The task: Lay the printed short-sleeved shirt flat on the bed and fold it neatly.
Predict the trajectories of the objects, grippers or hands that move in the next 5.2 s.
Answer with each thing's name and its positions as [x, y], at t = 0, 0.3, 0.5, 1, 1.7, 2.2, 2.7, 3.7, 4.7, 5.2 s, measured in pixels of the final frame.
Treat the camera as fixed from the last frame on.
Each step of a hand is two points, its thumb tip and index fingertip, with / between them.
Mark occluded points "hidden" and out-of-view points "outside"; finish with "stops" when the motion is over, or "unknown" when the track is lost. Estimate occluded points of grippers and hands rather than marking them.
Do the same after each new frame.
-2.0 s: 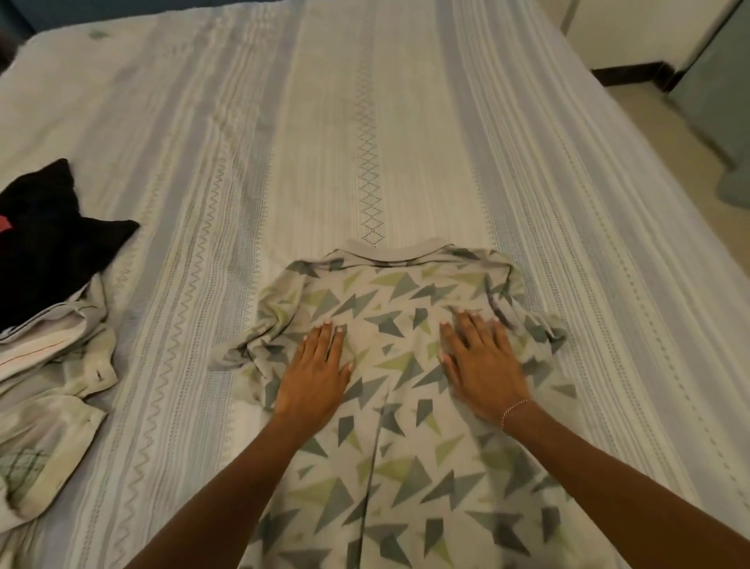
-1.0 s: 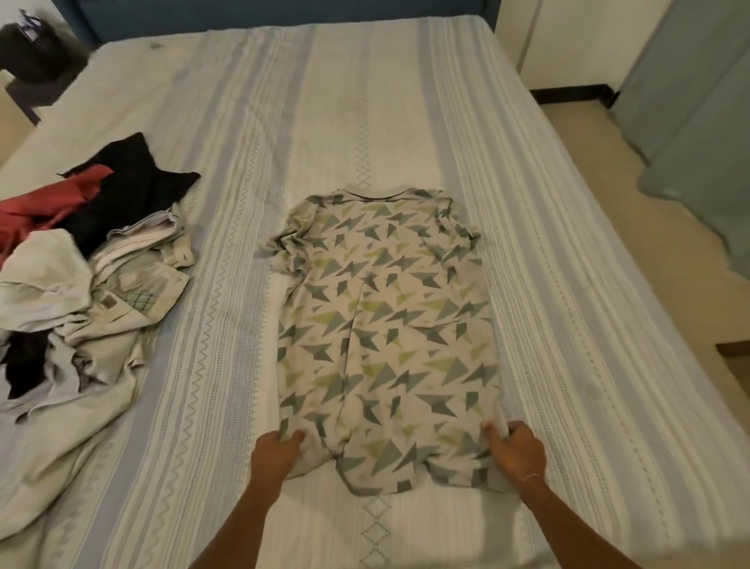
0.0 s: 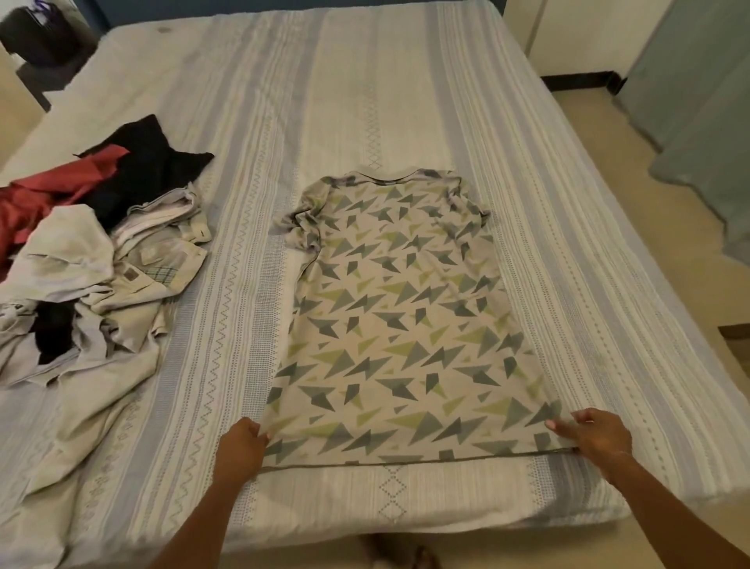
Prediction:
grey polo shirt with green triangle print: [401, 307] [403, 307] [403, 307] [389, 284] [391, 268] [400, 269] [401, 269] [417, 267] [401, 265] [398, 260]
left hand: [266, 434]/[257, 439] [337, 374]/[317, 350] [394, 322]/[383, 296] [453, 239]/[451, 226] [473, 212]/[456, 203] [487, 200]/[472, 182] [493, 199]/[475, 177] [303, 210]/[292, 226] [246, 204]/[250, 206] [261, 224]/[255, 232]
right hand: [545, 427]/[565, 430] [518, 380]/[538, 367] [490, 327]/[504, 314] [496, 229]/[492, 246] [529, 178]/[529, 198] [538, 189]/[546, 202] [536, 200]/[549, 206] [335, 211]/[333, 201] [330, 179]/[332, 181] [275, 232]/[296, 240]

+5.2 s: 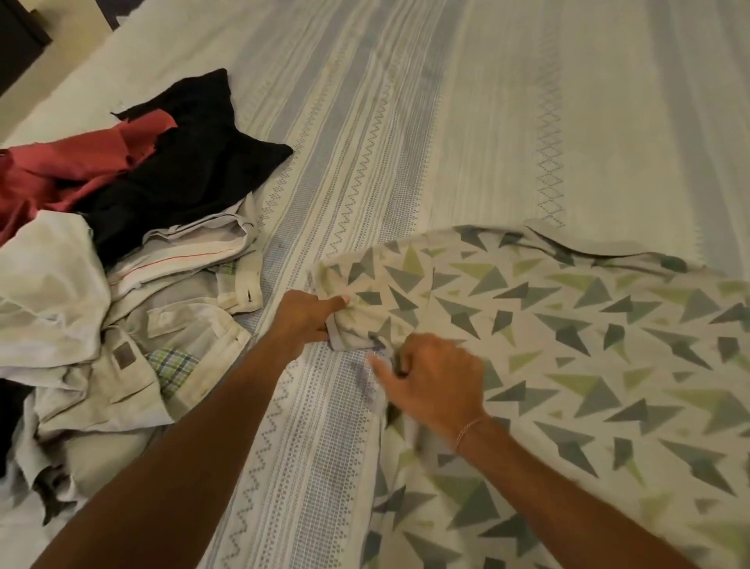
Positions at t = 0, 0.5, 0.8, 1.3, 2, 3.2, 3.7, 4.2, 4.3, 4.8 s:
grey polo shirt with green triangle print: [574, 422] [589, 457] [599, 494] outside outside outside outside outside outside outside
left hand: [347, 297]/[334, 308] [349, 327]/[336, 343] [318, 338]/[314, 350] outside outside outside outside outside outside outside/[477, 529]
right hand: [376, 351]/[408, 367] [360, 428]/[383, 432] [350, 461]/[378, 458] outside outside [458, 474]/[453, 492] [577, 501]/[585, 541] [621, 523]/[628, 528] [631, 539]/[636, 535] [522, 512]/[530, 452]

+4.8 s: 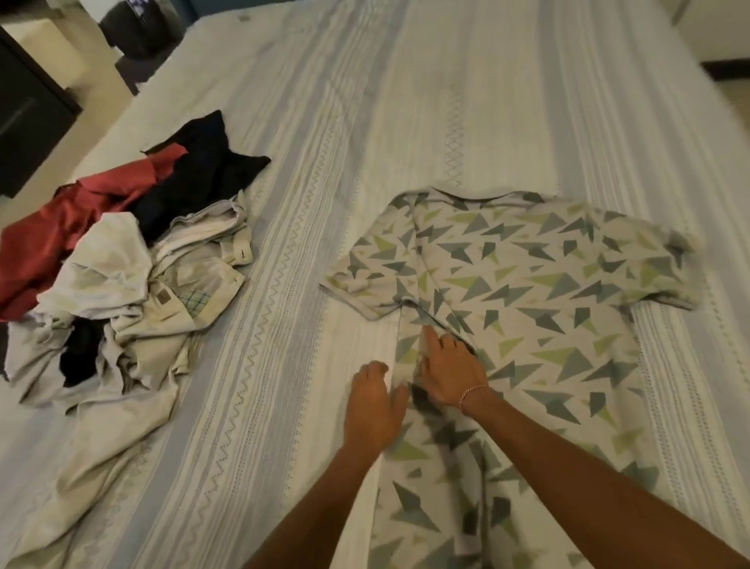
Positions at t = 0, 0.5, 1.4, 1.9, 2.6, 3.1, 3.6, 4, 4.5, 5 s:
grey polo shirt with green triangle print: [516, 381] [505, 333] [506, 308] [507, 303] [506, 297] [506, 302] [507, 312] [511, 341] [507, 377] [536, 393]
left hand: [405, 380]/[388, 365] [360, 264]/[358, 267] [429, 237]/[420, 216] [447, 218]/[432, 197] [452, 223]/[444, 209] [425, 217]/[427, 226] [417, 229]/[411, 230] [428, 267]/[425, 243] [513, 347]/[503, 316] [624, 375]/[661, 355]
right hand: [420, 357]/[427, 323] [414, 347]/[424, 313] [510, 250]/[506, 242] [510, 262]/[523, 234] [511, 217]/[509, 227] [431, 254]/[438, 238] [425, 274]/[430, 249] [450, 320]/[454, 297] [571, 429]/[590, 398] [661, 493]/[684, 528]

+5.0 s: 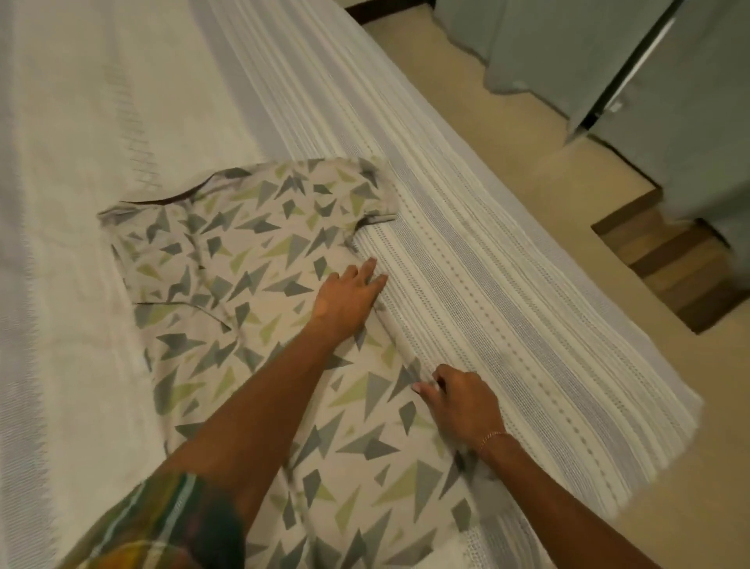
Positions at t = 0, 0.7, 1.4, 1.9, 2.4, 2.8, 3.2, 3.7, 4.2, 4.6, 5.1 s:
grey polo shirt with green triangle print: [305, 358] [305, 361] [269, 377] [263, 386] [258, 382] [243, 338] [225, 296] [229, 306] [229, 309] stops
left hand: [365, 299]/[382, 267] [369, 287]/[379, 272] [283, 317]/[288, 300] [256, 332]/[261, 317] [259, 311]/[258, 306] [280, 273]/[270, 277] [243, 158]/[253, 188] [129, 209]/[150, 222] [160, 262]/[152, 263] [134, 258]/[137, 254] [138, 268]/[132, 259]
right hand: [415, 379]/[437, 394] [436, 417]/[457, 420] [352, 512]/[324, 436] [304, 531]/[301, 465] [300, 369]/[305, 361] [326, 222]/[340, 239] [241, 180]/[232, 175] [232, 227]/[233, 204] [211, 245]/[213, 224] [208, 247]/[208, 227] [203, 270]/[209, 238]

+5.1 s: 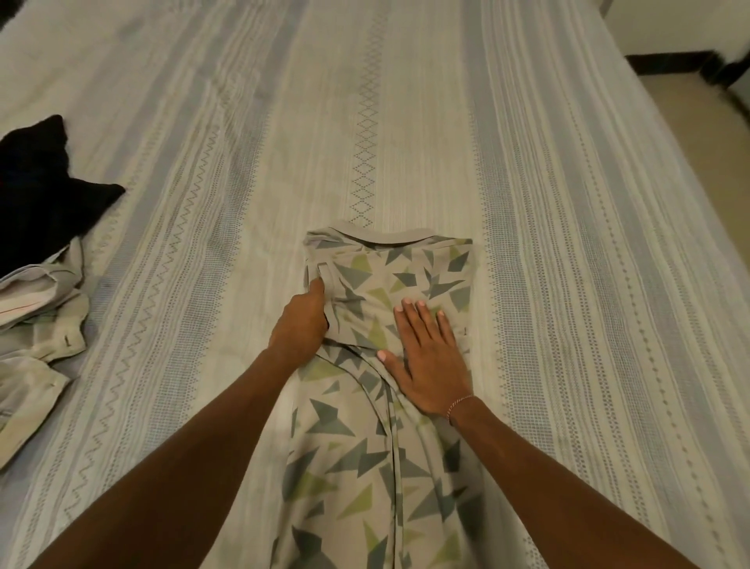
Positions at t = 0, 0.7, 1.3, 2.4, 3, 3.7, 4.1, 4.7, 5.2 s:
grey polo shirt with green triangle print: [384, 399] [388, 395] [389, 390] [378, 516] outside outside [384, 491] [384, 483] outside
left hand: [322, 311]/[320, 297] [443, 302]/[436, 303] [424, 330]/[400, 283] outside outside outside [266, 522]/[264, 498] outside outside
right hand: [384, 349]/[400, 308] [451, 276]/[436, 288] [423, 303]/[427, 272] outside outside outside [538, 552]/[527, 526] outside outside

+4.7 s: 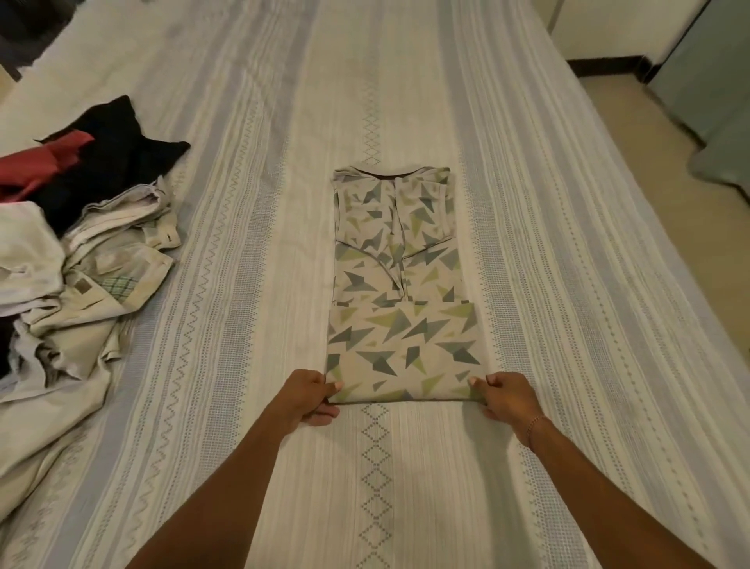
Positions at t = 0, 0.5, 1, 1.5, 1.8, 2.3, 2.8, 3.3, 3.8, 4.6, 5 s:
grey polo shirt with green triangle print: [401, 291] [407, 320] [400, 274] [401, 270] [401, 268] [400, 270] [400, 271] [401, 299] [405, 290] [400, 292] [398, 291]
left hand: [341, 384]/[329, 392] [336, 421]/[335, 418] [336, 322]/[336, 319] [343, 272]/[340, 285] [394, 289]/[376, 262] [406, 317]/[382, 272] [341, 365]/[351, 325] [325, 327]/[325, 330] [337, 238]/[336, 271] [394, 276]/[387, 249] [374, 268]/[358, 243]
right hand: [469, 379]/[480, 396] [501, 422]/[498, 422] [494, 312]/[494, 309] [463, 258]/[467, 275] [433, 280]/[435, 272] [413, 300]/[436, 269] [462, 356]/[450, 320] [483, 327]/[485, 322] [468, 239]/[478, 269] [401, 277]/[420, 248] [401, 276]/[420, 250]

